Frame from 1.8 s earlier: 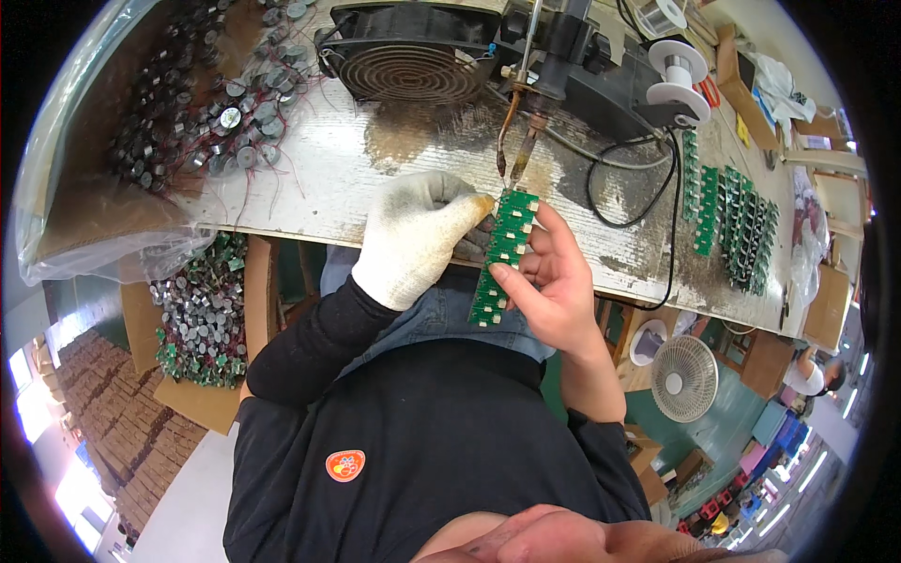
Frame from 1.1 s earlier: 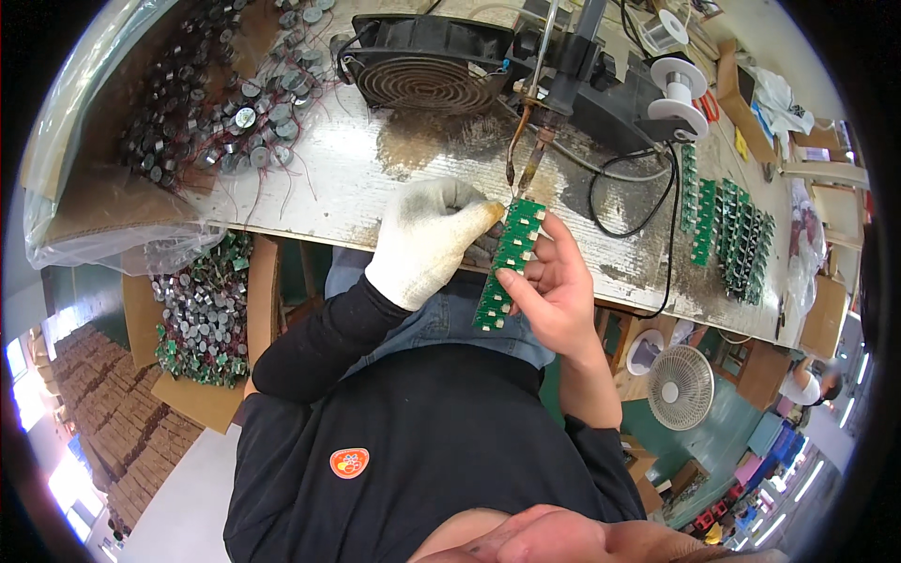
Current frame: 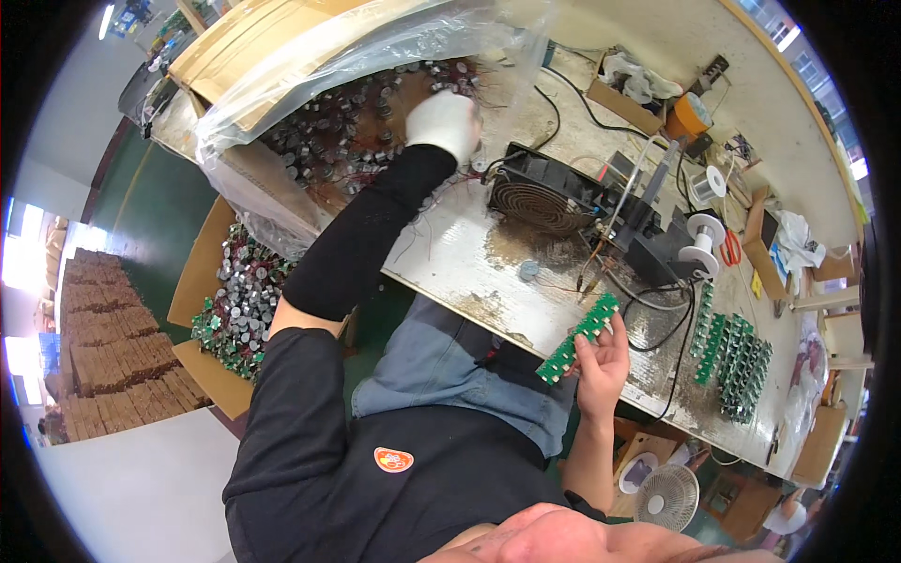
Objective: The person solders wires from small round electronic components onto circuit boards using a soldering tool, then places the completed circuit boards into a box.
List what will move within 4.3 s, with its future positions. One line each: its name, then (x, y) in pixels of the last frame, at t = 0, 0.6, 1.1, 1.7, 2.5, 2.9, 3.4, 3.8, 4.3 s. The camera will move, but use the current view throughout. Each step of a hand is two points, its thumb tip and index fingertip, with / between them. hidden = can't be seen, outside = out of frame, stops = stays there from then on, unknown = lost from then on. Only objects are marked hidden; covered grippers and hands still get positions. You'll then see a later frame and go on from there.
green circuit board strip: (579, 338) (576, 331) (578, 327) (590, 315) (553, 319) (576, 341) (565, 332) stops
round silver component with wires: hidden hidden hidden hidden hidden hidden (491, 262) (502, 271) (509, 270)
left hand: (476, 121)/(460, 119) (462, 231)/(456, 218) (466, 206)/(477, 208) (499, 193)/(501, 187) (408, 199)/(418, 186) (454, 211)/(449, 200) (513, 294)/(514, 286) (533, 319)/(537, 313) (552, 312)/(550, 309)
right hand: (580, 340)/(607, 309) (570, 343)/(608, 302) (576, 336)/(609, 296) (584, 324)/(616, 286) (546, 333)/(586, 294) (572, 352)/(609, 313) (560, 347)/(595, 304) (559, 355)/(593, 308) (552, 352)/(589, 304)

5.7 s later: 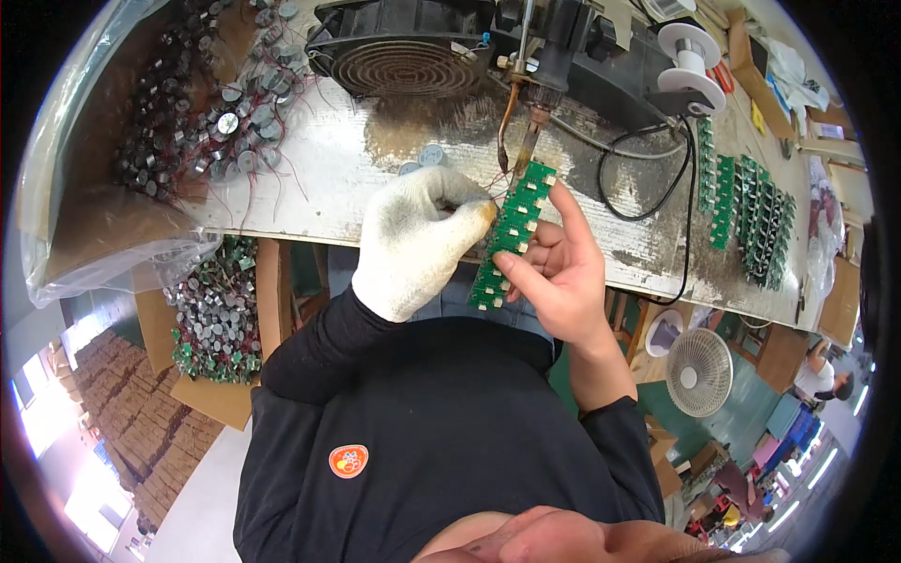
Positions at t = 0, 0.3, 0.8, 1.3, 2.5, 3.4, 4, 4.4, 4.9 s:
green circuit board strip: (512, 235) (513, 237) (512, 236) (543, 202) (539, 203) (536, 203) (526, 207) (517, 213) (517, 214)
round silver component with wires: hidden (414, 170) (409, 169) (406, 136) stops
round silver component with wires: hidden hidden hidden hidden (318, 178) (357, 172) (388, 168) (415, 183) hidden
right hand: (505, 260)/(542, 177) (508, 262)/(545, 177) (503, 260)/(539, 179) (538, 217)/(574, 157) (533, 227)/(567, 161) (531, 230)/(564, 162) (518, 240)/(556, 167) (509, 251)/(541, 175) (510, 253)/(541, 177)

